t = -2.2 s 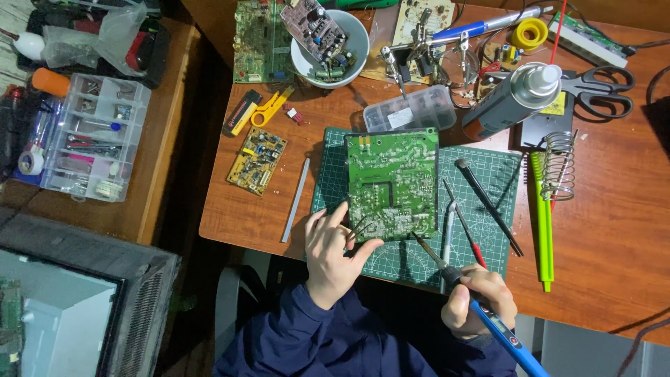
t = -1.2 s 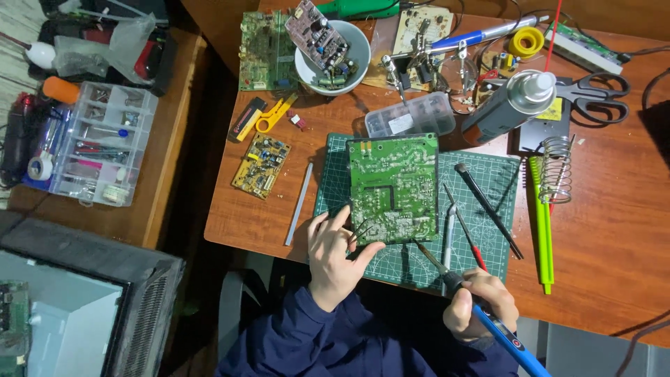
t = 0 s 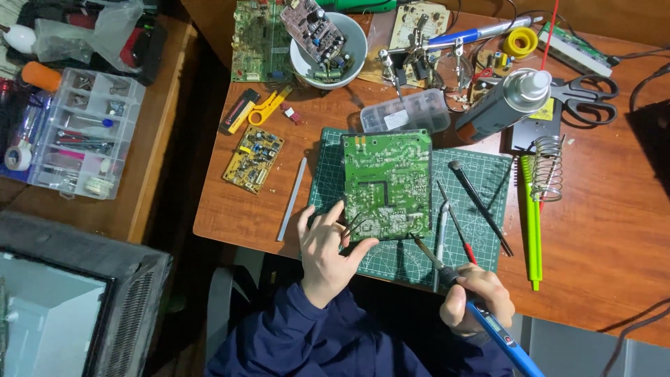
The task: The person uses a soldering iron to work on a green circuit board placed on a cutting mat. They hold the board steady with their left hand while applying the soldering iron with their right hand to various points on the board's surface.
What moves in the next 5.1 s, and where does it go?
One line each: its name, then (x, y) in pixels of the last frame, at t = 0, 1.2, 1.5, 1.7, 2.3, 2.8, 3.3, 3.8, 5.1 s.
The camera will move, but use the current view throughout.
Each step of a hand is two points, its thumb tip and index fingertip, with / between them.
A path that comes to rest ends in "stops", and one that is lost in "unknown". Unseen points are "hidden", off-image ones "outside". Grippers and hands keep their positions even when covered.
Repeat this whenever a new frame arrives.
blue soldering iron: (476, 309) (476, 310) (478, 310) (478, 311) (486, 311) (502, 309) (509, 308) (511, 307) (489, 304)
left hand: (375, 238)/(343, 246) (376, 236)/(344, 245) (376, 237)/(344, 246) (377, 237)/(345, 247) (375, 236)/(349, 230) (373, 237)/(338, 214) (366, 234)/(336, 243) (374, 238)/(338, 242) (373, 236)/(342, 244)
right hand: (458, 286)/(462, 281) (459, 287)/(463, 284) (464, 288)/(467, 287) (461, 286)/(465, 283) (470, 282)/(469, 284) (491, 289)/(494, 285) (495, 288)/(500, 288) (497, 287)/(499, 287) (476, 285)/(480, 282)

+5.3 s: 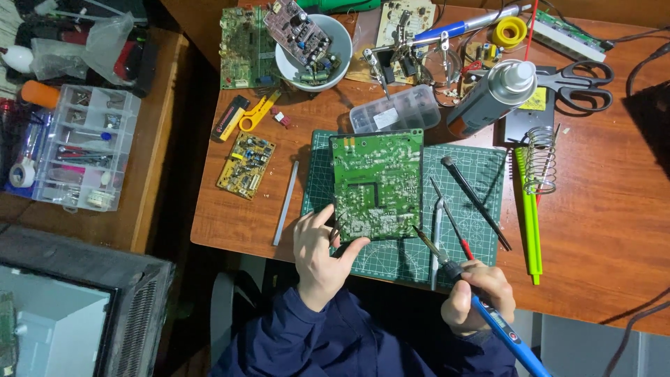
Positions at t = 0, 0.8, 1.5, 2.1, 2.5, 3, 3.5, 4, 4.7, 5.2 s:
blue soldering iron: (479, 303) (478, 302) (482, 307) (480, 300) (481, 298) (468, 283) (468, 285) (469, 286) (460, 283) (454, 282)
left hand: (366, 237)/(336, 247) (367, 237)/(336, 247) (366, 237)/(336, 247) (366, 237)/(338, 233) (367, 238)/(335, 250) stops
right hand: (463, 283)/(468, 278) (463, 280)/(468, 276) (470, 288)/(475, 286) (465, 279)/(470, 277) (466, 279)/(471, 274) (455, 267)/(460, 263) (455, 268)/(461, 264) (455, 264)/(461, 263) (441, 262)/(448, 256) (430, 267)/(442, 256)

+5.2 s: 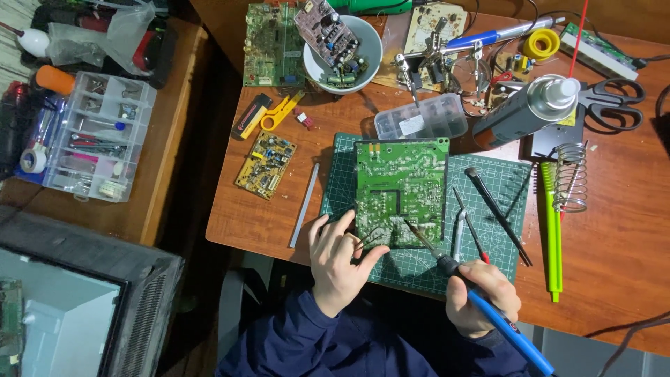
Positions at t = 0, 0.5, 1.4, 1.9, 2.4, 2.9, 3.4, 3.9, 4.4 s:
blue soldering iron: (478, 297) (469, 294) (466, 291) (465, 290) (473, 295) (479, 306) (476, 301) stops
right hand: (454, 281)/(466, 270) (444, 279)/(457, 266) (439, 273)/(448, 266) (443, 274)/(453, 266) (454, 276)/(463, 268) (460, 287)/(464, 279) (456, 281)/(461, 274) stops

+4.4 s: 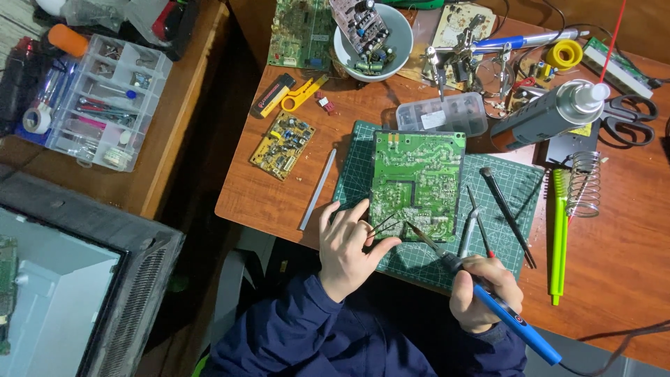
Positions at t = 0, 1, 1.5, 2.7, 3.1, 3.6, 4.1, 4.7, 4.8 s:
right hand: (464, 271)/(468, 267) (462, 270)/(469, 265) (464, 273)/(470, 266) (452, 270)/(462, 261) stops

